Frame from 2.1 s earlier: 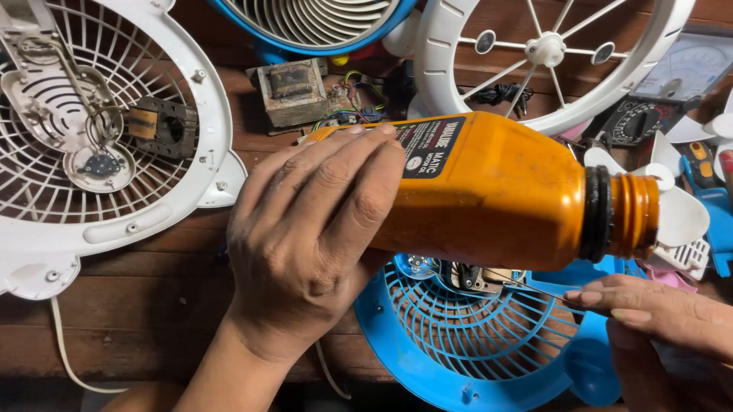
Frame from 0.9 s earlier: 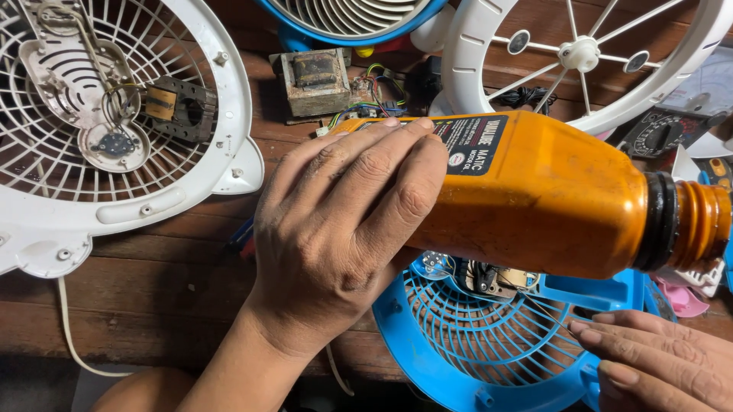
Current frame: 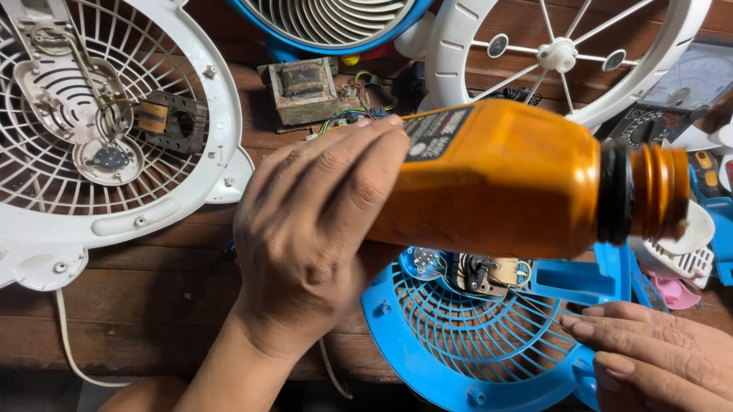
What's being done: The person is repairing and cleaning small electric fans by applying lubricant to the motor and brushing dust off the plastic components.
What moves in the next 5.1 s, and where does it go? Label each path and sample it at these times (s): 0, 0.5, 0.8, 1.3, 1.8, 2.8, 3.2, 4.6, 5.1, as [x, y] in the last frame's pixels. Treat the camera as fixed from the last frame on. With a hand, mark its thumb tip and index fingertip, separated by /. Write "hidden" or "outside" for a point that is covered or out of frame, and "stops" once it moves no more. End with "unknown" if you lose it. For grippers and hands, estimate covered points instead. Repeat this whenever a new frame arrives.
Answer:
orange Yamalube oil bottle: [493, 181] [210, 61] [280, 103] [245, 81] [277, 84] [236, 76] [284, 93] [292, 113] [287, 113]
thin wooden stick: [547, 314] [549, 305] [563, 309] [608, 298] [652, 299] [512, 277] [506, 288] [497, 302] [498, 298]
blue fan rear grille with motor: [493, 315] [493, 315] [493, 315] [493, 315] [493, 315] [488, 269] stops
left hand: [359, 180]/[401, 134] [302, 134]/[190, 96] [333, 168]/[230, 116] [331, 152]/[234, 113] [342, 140]/[242, 93] [322, 122]/[187, 76] [341, 135]/[230, 93] [348, 142]/[236, 98] [349, 143]/[231, 96]
right hand: [592, 382]/[596, 349] [600, 348]/[598, 324] [624, 340]/[633, 334] [717, 315]/[671, 306] outside [508, 259]/[508, 265] [494, 256]/[503, 263] [492, 266]/[513, 266] [492, 263]/[517, 272]

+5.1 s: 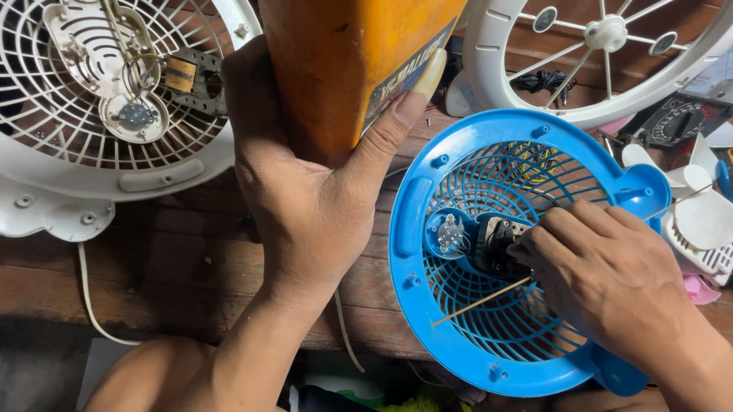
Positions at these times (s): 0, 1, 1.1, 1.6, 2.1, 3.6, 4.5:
orange Yamalube oil bottle: [355, 63] [343, 85] [356, 96] [372, 112] [367, 118] [382, 113] [382, 113]
thin wooden stick: [525, 280] [524, 283] [527, 281] [527, 289] [532, 282] outside hidden
left hand: [415, 99]/[298, 41] [397, 138]/[316, 87] [396, 146]/[323, 102] [411, 156]/[347, 120] [403, 155]/[329, 118] [386, 204]/[264, 143] [404, 160]/[337, 141]
right hand: [521, 245]/[546, 256] [540, 260]/[542, 256] [531, 248]/[547, 256] [548, 272]/[541, 250] [516, 249]/[547, 250] outside [641, 240]/[654, 241]

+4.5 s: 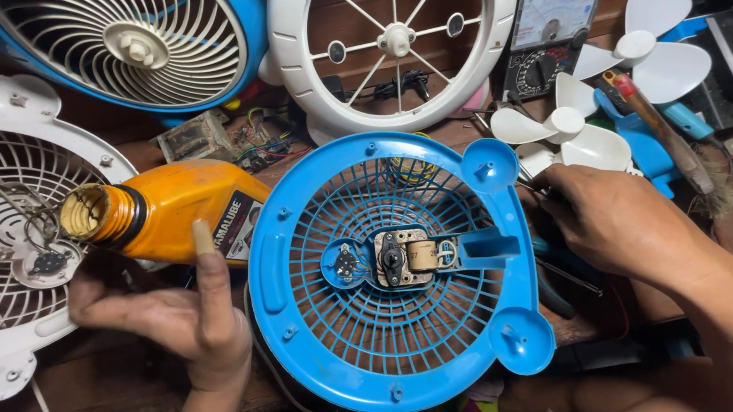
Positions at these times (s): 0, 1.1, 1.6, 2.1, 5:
left hand: [209, 243]/[105, 267] [409, 251]/[395, 276] [409, 249]/[391, 276] [407, 251]/[392, 278] [399, 248]/[392, 266]
right hand: [529, 203]/[549, 197] [515, 253]/[535, 239] [515, 253]/[527, 236] [514, 252]/[522, 233] unknown

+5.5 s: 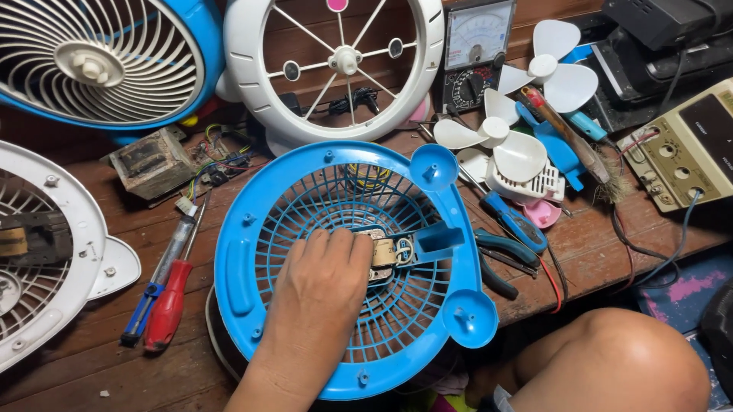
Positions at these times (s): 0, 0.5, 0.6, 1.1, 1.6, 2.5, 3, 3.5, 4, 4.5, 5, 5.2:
blue fan rear grille with motor: [349, 265] [335, 270] [321, 270] [327, 258] [340, 247] [337, 245] [342, 244] [335, 242] [337, 248] [343, 256] [356, 262] [353, 265]
left hand: [346, 260]/[359, 268] [269, 234]/[234, 192] [237, 236]/[184, 196] [237, 236]/[255, 212] [238, 261]/[250, 230] [241, 262]/[250, 224] [240, 260]/[252, 221] [250, 256]/[264, 226] [259, 257]/[269, 226] [260, 256]/[268, 224] [252, 245]/[257, 217] [251, 237]/[256, 212]

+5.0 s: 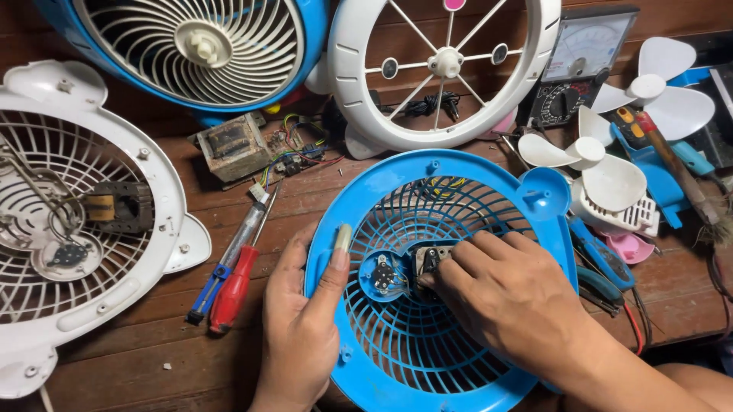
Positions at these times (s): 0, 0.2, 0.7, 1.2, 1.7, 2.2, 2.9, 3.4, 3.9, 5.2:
blue fan rear grille with motor: [441, 280] [440, 283] [451, 284] [453, 289] [442, 286] [437, 287] [440, 282] stops
left hand: [340, 250]/[342, 220] [337, 240]/[339, 213] [353, 236]/[338, 198] [441, 276]/[433, 236] [416, 282]/[437, 281] [428, 275]/[436, 284] [440, 267]/[433, 289] [436, 269]/[435, 289] [441, 266]/[433, 293] [447, 261]/[436, 289]
right hand: [430, 280]/[460, 285] [453, 270]/[491, 272] [535, 254]/[551, 211] [572, 260]/[590, 220] [567, 268]/[566, 233] [602, 256]/[605, 213] [672, 226]/[671, 186] [655, 221]/[657, 182] [662, 206]/[663, 177] [606, 263]/[603, 233]

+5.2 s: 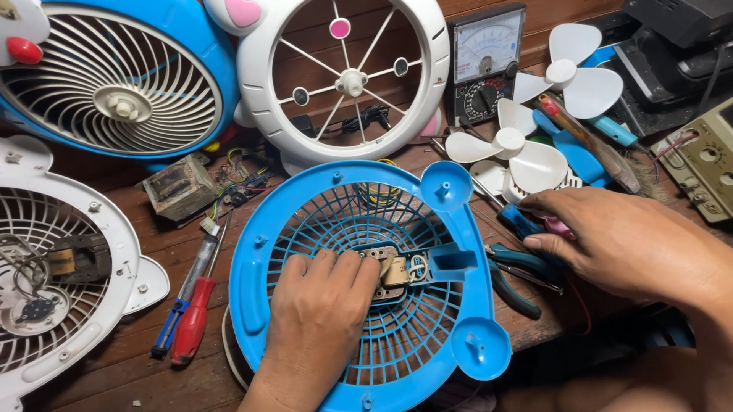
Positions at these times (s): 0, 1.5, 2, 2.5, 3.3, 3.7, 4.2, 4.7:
blue fan rear grille with motor: [364, 284] [365, 282] [366, 280] [363, 280] [361, 277] [371, 281] [350, 281] [314, 267]
wooden paintbrush with red tip: [596, 147] [596, 147] [596, 147] [596, 147] [596, 147] [587, 149] [496, 204] hidden
left hand: [368, 261]/[360, 289] [363, 262]/[363, 284] [356, 264]/[364, 287] [373, 273]/[348, 273] [267, 250]/[273, 241] [264, 258]/[273, 243] [239, 276]/[252, 249] [206, 290]/[211, 248]
right hand: [530, 242]/[530, 213] [525, 245]/[522, 204] [524, 246]/[522, 203] [551, 210]/[553, 176] [619, 191]/[631, 160] [589, 182]/[612, 137] unknown

